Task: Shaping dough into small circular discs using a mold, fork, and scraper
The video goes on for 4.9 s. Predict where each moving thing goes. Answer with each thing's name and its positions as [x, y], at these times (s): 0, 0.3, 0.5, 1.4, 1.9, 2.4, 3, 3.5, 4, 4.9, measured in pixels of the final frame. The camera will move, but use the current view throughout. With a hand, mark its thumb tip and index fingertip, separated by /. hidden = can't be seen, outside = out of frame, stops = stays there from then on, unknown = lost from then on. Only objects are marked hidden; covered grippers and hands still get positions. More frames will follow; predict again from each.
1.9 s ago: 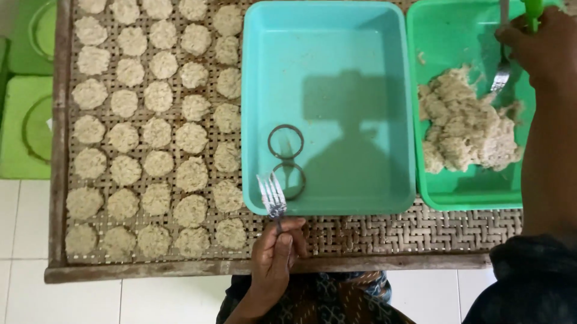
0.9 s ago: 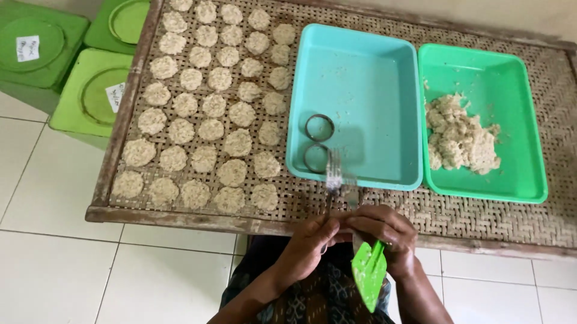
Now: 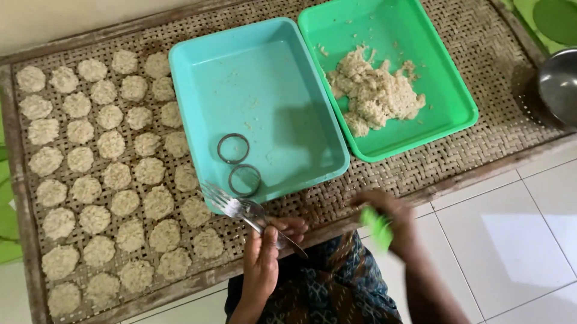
green plastic spatula: [379, 229] [422, 149] [410, 143] [389, 98] [410, 90] [413, 120] [399, 117] [433, 117] [399, 124] [408, 120]
metal fork: [245, 217] [261, 217] [262, 218] [258, 225] [261, 226] [263, 225] [269, 223] [272, 222] [269, 223] [240, 230]
metal fork: [269, 225] [275, 221] [274, 218] [270, 224] [272, 225] [274, 225] [281, 224] [283, 222] [280, 222] [252, 231]
small lump of dough: hidden hidden hidden hidden hidden [378, 137] [376, 135] [376, 135] [364, 141] [379, 125]
left hand: [272, 229]/[285, 228] [279, 229]/[291, 229] [279, 229]/[291, 229] [275, 234]/[286, 236] [279, 236]/[289, 237] [280, 235]/[291, 236] [286, 233]/[298, 236] [288, 232]/[300, 236] [286, 232]/[298, 236] [259, 239]/[272, 240]
right hand: [357, 213]/[358, 199] [434, 162]/[431, 139] [419, 150]/[420, 134] [409, 92]/[391, 89] [437, 90]/[415, 86] [442, 115]/[417, 110] [431, 118]/[406, 110] [457, 118]/[446, 110] [408, 120]/[399, 117] [418, 118]/[408, 113]

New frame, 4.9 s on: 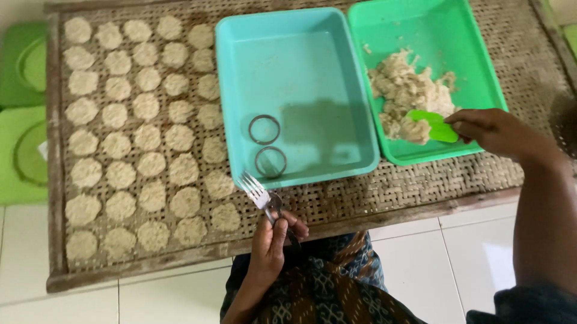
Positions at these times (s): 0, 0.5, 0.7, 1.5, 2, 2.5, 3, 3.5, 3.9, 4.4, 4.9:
green plastic spatula: [445, 130] [310, 141] [299, 146] [300, 147] [305, 144] [441, 128] [420, 115] [405, 122] [423, 107] [422, 125] [442, 128]
metal fork: [266, 209] [240, 214] [241, 214] [245, 214] [247, 213] [258, 211] [268, 207] stops
metal fork: [279, 212] [253, 212] [251, 210] [256, 210] [257, 210] [270, 212] [280, 210] stops
small lump of dough: [415, 131] [279, 153] [271, 157] [273, 158] [269, 156] stops
left hand: [283, 221]/[294, 225] [259, 225]/[270, 224] [258, 224]/[268, 224] [261, 224]/[271, 225] [263, 224]/[274, 224] [275, 223]/[286, 224] [285, 220]/[295, 220] stops
right hand: [456, 129]/[446, 123] [326, 144]/[317, 134] [313, 148]/[304, 137] [318, 147]/[306, 139] [324, 146]/[316, 135] [449, 135]/[453, 121] [429, 118]/[433, 107] [423, 128]/[423, 119] [445, 113]/[430, 96] [439, 126]/[423, 112] [467, 136]/[452, 115]

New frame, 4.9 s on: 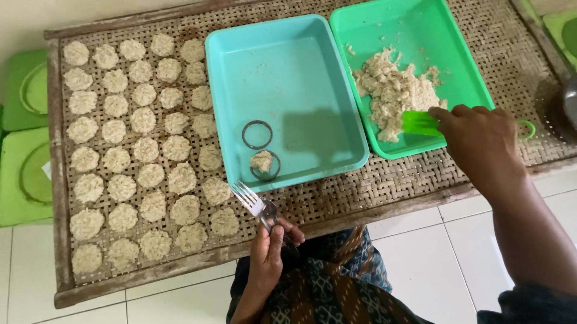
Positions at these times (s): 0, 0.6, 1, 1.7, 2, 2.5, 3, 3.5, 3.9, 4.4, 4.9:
green plastic spatula: [428, 124] [403, 126] [407, 130] [283, 117] [276, 123] [275, 127] [279, 127] [280, 123] [280, 120] [338, 93] [420, 98]
metal fork: [261, 215] [261, 213] [260, 215] [236, 214] [233, 179] [231, 150] [242, 153] [235, 149] [239, 147] [237, 152] [208, 144]
metal fork: [273, 217] [273, 215] [272, 217] [249, 213] [238, 170] [233, 139] [247, 142] [240, 135] [246, 133] [242, 138] [224, 149]
small lump of dough: hidden [377, 127] [377, 124] [248, 131] [244, 140] [246, 141] [249, 144] [248, 142] [247, 141] [241, 139] [241, 139]
left hand: [280, 228]/[290, 227] [280, 227]/[290, 226] [279, 227]/[289, 227] [251, 230]/[265, 223] [234, 199]/[244, 188] [235, 170]/[235, 157] [235, 175]/[234, 163] [231, 172]/[229, 158] [234, 171]/[234, 158] [237, 173]/[239, 166] [232, 174]/[239, 155]
right hand: [453, 129]/[436, 111] [412, 125]/[402, 112] [418, 129]/[409, 116] [297, 116]/[285, 109] [289, 119]/[280, 120] [294, 125]/[283, 124] [295, 126]/[289, 125] [291, 119]/[291, 124] [293, 117]/[289, 120] [359, 101]/[359, 87] [403, 114]/[386, 106]

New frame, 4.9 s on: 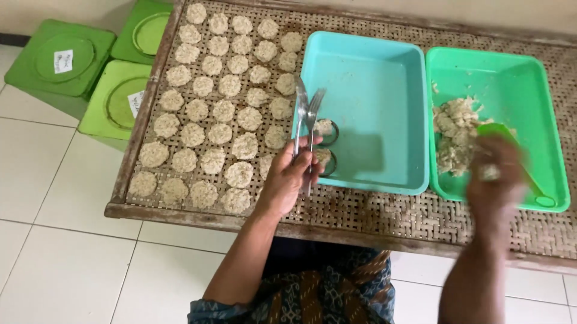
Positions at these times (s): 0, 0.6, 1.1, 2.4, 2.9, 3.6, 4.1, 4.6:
metal fork: [299, 121] [272, 93] [290, 140] [317, 144] [316, 143] [318, 139] [317, 137] [313, 135]
metal fork: [311, 131] [338, 92] [388, 105] [367, 115] [364, 121] [370, 120] [359, 121] [363, 118]
left hand: [310, 154]/[320, 141] [284, 123]/[291, 106] [280, 158]/[277, 145] [304, 158]/[306, 146] [304, 157]/[306, 147] [307, 153]/[310, 145] [306, 148]/[309, 141] [302, 147]/[305, 139]
right hand: [487, 156]/[471, 144] [369, 113]/[367, 110] [437, 102]/[432, 101] [372, 117]/[367, 113] [379, 115]/[369, 116] [384, 116]/[381, 110] [371, 121]/[364, 116] [372, 119]/[366, 116]

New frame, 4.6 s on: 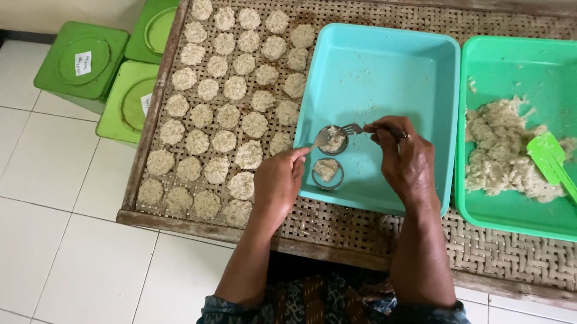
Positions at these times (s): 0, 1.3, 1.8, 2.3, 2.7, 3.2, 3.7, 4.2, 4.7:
metal fork: [314, 147] [313, 146] [312, 148] [301, 146] [301, 154] [309, 152] [312, 153] [315, 155] [310, 157]
metal fork: [371, 129] [360, 133] [366, 133] [366, 133] [356, 138] [362, 136] [355, 137] [370, 133] [370, 138]
left hand: [299, 161]/[306, 150] [299, 163]/[304, 152] [298, 162]/[304, 153] [286, 162]/[293, 150] [286, 169]/[294, 156] [296, 165]/[301, 156] [298, 165]/[303, 155] [300, 168]/[307, 158] [296, 168]/[303, 158]
right hand: [383, 130]/[374, 127] [373, 136]/[364, 135] [378, 134]/[369, 135] [384, 136]/[371, 134] [372, 136]/[362, 136] [377, 133]/[369, 132] [367, 136]/[359, 135] [385, 132]/[376, 131] [387, 137]/[374, 138]

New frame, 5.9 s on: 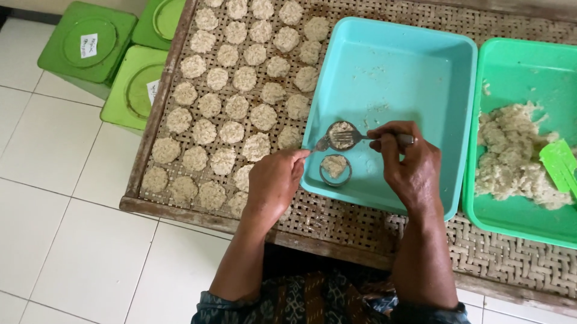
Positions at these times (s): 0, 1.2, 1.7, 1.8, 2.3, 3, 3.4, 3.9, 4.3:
metal fork: [314, 150] [316, 146] [319, 154] [318, 154] [300, 174] [310, 188] [309, 189] [319, 186] [321, 186]
metal fork: [371, 138] [374, 132] [381, 128] [380, 130] [376, 153] [367, 163] [370, 160] [371, 163] [372, 152]
left hand: [298, 163]/[306, 155] [302, 158]/[309, 150] [303, 165]/[311, 156] [303, 165]/[311, 157] [285, 186]/[292, 175] [292, 201]/[302, 191] [292, 200]/[302, 191] [303, 195]/[313, 185] [301, 196]/[310, 184]
right hand: [387, 133]/[378, 134] [390, 133]/[380, 131] [394, 132]/[384, 129] [395, 132]/[385, 130] [400, 145]/[395, 136] [383, 148]/[373, 148] [391, 146]/[381, 145] [383, 150]/[374, 149] [388, 142]/[379, 140]

